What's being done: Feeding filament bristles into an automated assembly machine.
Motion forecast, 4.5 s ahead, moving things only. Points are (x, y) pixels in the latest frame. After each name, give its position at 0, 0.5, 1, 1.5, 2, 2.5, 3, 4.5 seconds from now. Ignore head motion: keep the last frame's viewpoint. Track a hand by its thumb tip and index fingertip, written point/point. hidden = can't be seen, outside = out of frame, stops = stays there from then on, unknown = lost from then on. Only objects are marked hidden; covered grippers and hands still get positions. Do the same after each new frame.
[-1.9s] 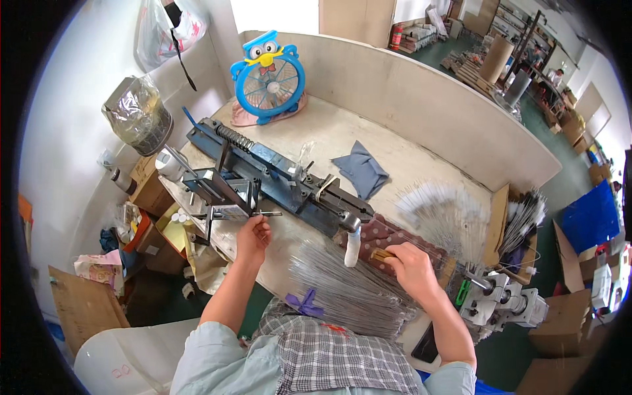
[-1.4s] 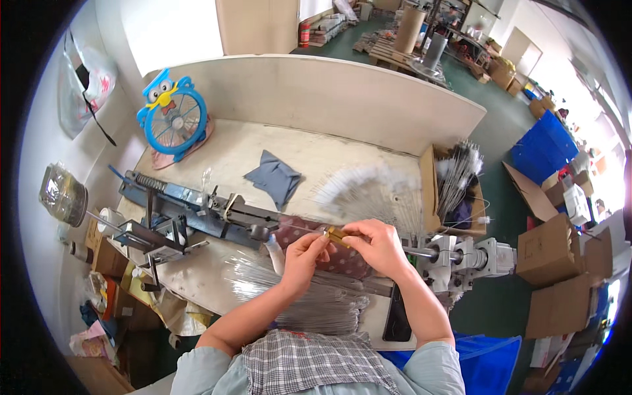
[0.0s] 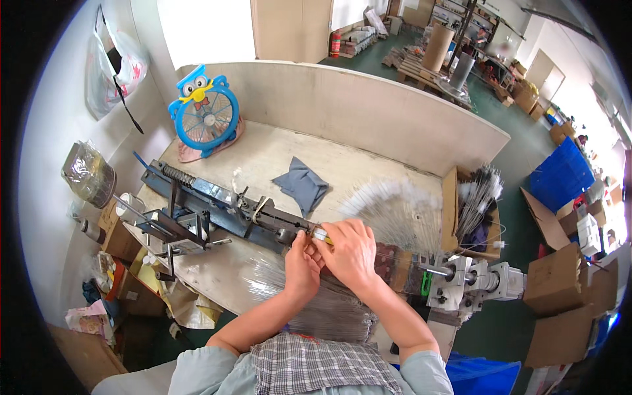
tuft of white bristles: (320, 234) (320, 234) (321, 234) (321, 233) (326, 233) (327, 235) (331, 235) (337, 241)
left hand: (300, 233)/(315, 233) (319, 239)/(321, 236) (315, 237)/(319, 235) (305, 235)/(319, 233) (319, 237)/(322, 234) (321, 238)/(324, 234) (327, 240)/(327, 235) (161, 262)/(173, 265)
right hand: (320, 241)/(326, 229) (333, 247)/(335, 236) (329, 241)/(326, 230) (325, 243)/(326, 231) (334, 243)/(334, 230) (335, 245)/(337, 235) (338, 247)/(341, 234) (406, 307)/(405, 304)

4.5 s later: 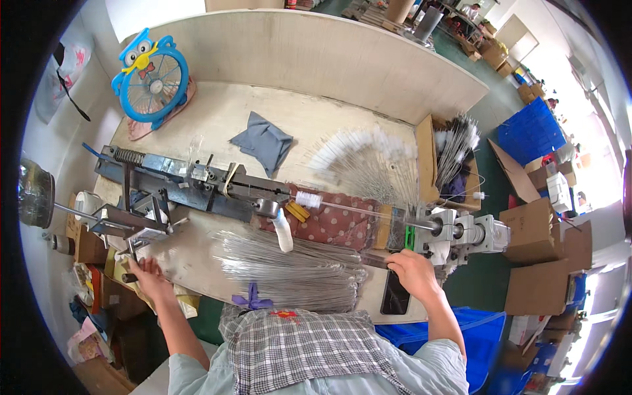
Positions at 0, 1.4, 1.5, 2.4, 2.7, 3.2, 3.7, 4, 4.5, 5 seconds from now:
brass bristle comb tool: (297, 211) (297, 211) (297, 211) hidden hidden (288, 203) (291, 220) (310, 212) (334, 202) (340, 205)
white clamp lever handle: (282, 231) (282, 231) (282, 231) (281, 232) (281, 231) (261, 220) (272, 228) stops
metal brush wire: (354, 210) (376, 188) (365, 175) hidden hidden hidden hidden hidden hidden hidden
metal brush wire: (373, 257) (390, 207) (388, 205) (367, 212) (369, 213) (310, 199) stops
tuft of white bristles: (308, 199) (333, 169) (338, 157) hidden hidden hidden hidden hidden hidden hidden
left hand: (130, 258)/(142, 257) (365, 222)/(372, 211) (364, 216)/(370, 207) (262, 213)/(275, 229) (278, 221)/(273, 230) (276, 227)/(265, 225) (171, 228)/(179, 230) (197, 229)/(203, 232) (168, 227)/(179, 229) (253, 229)/(258, 232)
right hand: (392, 265)/(390, 261) (410, 213)/(407, 198) (404, 205)/(404, 193) (280, 198)/(283, 197) (284, 200)/(290, 197) (295, 214)/(294, 209) (301, 225)/(299, 216) (328, 214)/(322, 202) (345, 207)/(343, 196) (351, 209)/(349, 197)

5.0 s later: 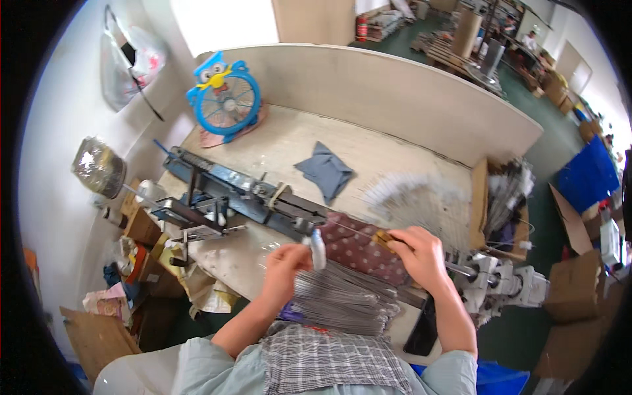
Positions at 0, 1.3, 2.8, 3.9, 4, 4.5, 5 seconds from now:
brass bristle comb tool: (383, 239) (345, 227) (344, 220) (347, 228) stops
left hand: (301, 248)/(305, 252) (321, 224)/(339, 225) (340, 228)/(341, 225) (305, 223)/(341, 227) (310, 222)/(344, 223) (195, 244)/(205, 246) (201, 247)/(210, 248)
right hand: (393, 245)/(394, 234) (340, 232)/(345, 215) (354, 236)/(353, 224) (368, 248)/(370, 241) (373, 247)/(375, 240) (374, 289)/(374, 281) (388, 292)/(385, 290)

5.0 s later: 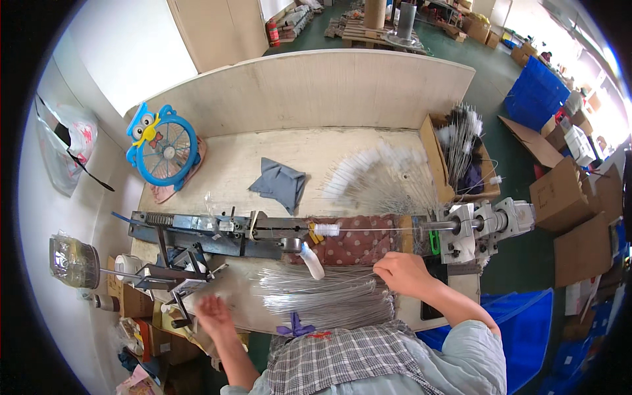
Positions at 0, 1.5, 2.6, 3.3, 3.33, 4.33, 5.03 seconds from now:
brass bristle comb tool: (316, 236) (316, 236) (311, 230) (315, 246) (315, 246) (353, 239) (319, 229)
metal brush wire: (365, 229) (384, 210) hidden hidden hidden hidden hidden
metal brush wire: (360, 271) (398, 221) (394, 227) (368, 234) stops
tuft of white bristles: (327, 229) (343, 203) hidden hidden hidden hidden hidden
tuft of white bristles: hidden hidden hidden hidden hidden (327, 226) (307, 228)
left hand: (194, 301)/(203, 298) (379, 235)/(377, 221) (302, 248)/(306, 246) (210, 276)/(218, 278) (210, 276)/(218, 278) (327, 234)/(334, 234) (290, 230)/(313, 229)
right hand: (381, 273)/(378, 272) (403, 227)/(403, 224) (323, 235)/(318, 230) (320, 250)/(321, 244) (321, 251)/(322, 244) (366, 237)/(363, 228) (318, 229)/(319, 222)

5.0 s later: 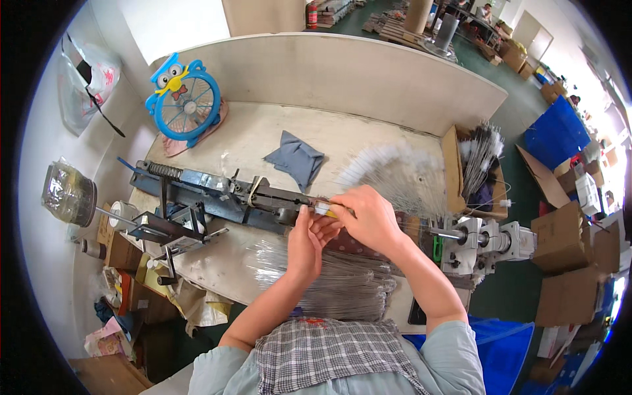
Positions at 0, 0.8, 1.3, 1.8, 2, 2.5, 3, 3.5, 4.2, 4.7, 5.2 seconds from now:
white clamp lever handle: (309, 239) (309, 239) (309, 239) (309, 239) (309, 239) (309, 239) (309, 239) (308, 235) (272, 225) (272, 225) (316, 244)
metal brush wire: (407, 226) (407, 226) (407, 226) (407, 226) (407, 226) (407, 226) (407, 226) (407, 226) (413, 177) hidden hidden
metal brush wire: hidden hidden hidden hidden hidden hidden hidden (355, 260) (403, 217) (421, 228) (394, 223)
tuft of white bristles: (322, 208) (322, 208) (328, 209) (331, 212) (331, 212) (331, 212) (331, 212) (331, 212) (382, 149) hidden hidden
left hand: (304, 207)/(327, 210) (321, 214)/(322, 210) (324, 215)/(327, 209) (305, 213)/(325, 210) (290, 214)/(325, 210) (194, 251)/(205, 246) (188, 262)/(195, 258) (299, 212)/(314, 223) (381, 220)/(381, 218) (342, 251)/(341, 246) (311, 231)/(309, 242)
right hand: (335, 211)/(335, 204) (339, 220)/(337, 208) (342, 222)/(341, 209) (353, 225)/(355, 218) (354, 227)/(356, 220) (368, 273)/(366, 269) (382, 266)/(380, 264) (383, 271)/(380, 263) (431, 216)/(427, 210) (355, 221)/(357, 218) (315, 212)/(317, 209)

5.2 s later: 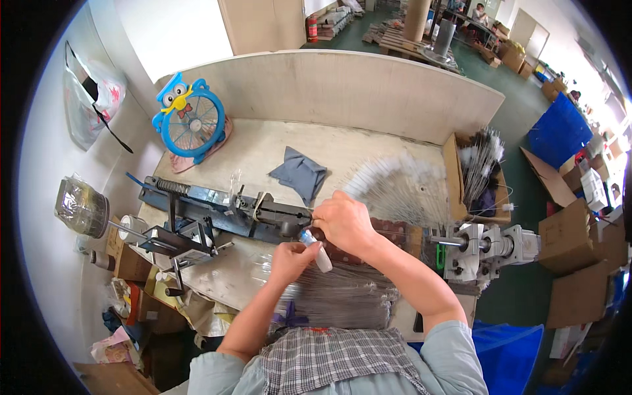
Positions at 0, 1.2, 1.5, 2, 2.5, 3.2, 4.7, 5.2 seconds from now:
brass bristle comb tool: hidden (332, 246) (349, 241) (374, 229) (333, 210) (331, 225) (326, 217) hidden
metal brush wire: (395, 233) (346, 227) (346, 227) (346, 227) (346, 227) (346, 227) hidden hidden
tuft of white bristles: hidden hidden hidden (362, 231) (329, 219) (324, 221) (328, 221) (331, 222)
left hand: (315, 243)/(314, 254) (217, 252)/(222, 255) (231, 253)/(236, 255) (361, 234)/(365, 234) (327, 226)/(331, 231) (307, 224)/(322, 224) (323, 224)/(326, 225) (329, 226)/(328, 222)
right hand: (319, 224)/(321, 222) (342, 250)/(338, 241) (362, 244)/(358, 233) (384, 232)/(382, 224) (344, 215)/(349, 213) (329, 231)/(332, 216) (338, 230)/(334, 218) unknown

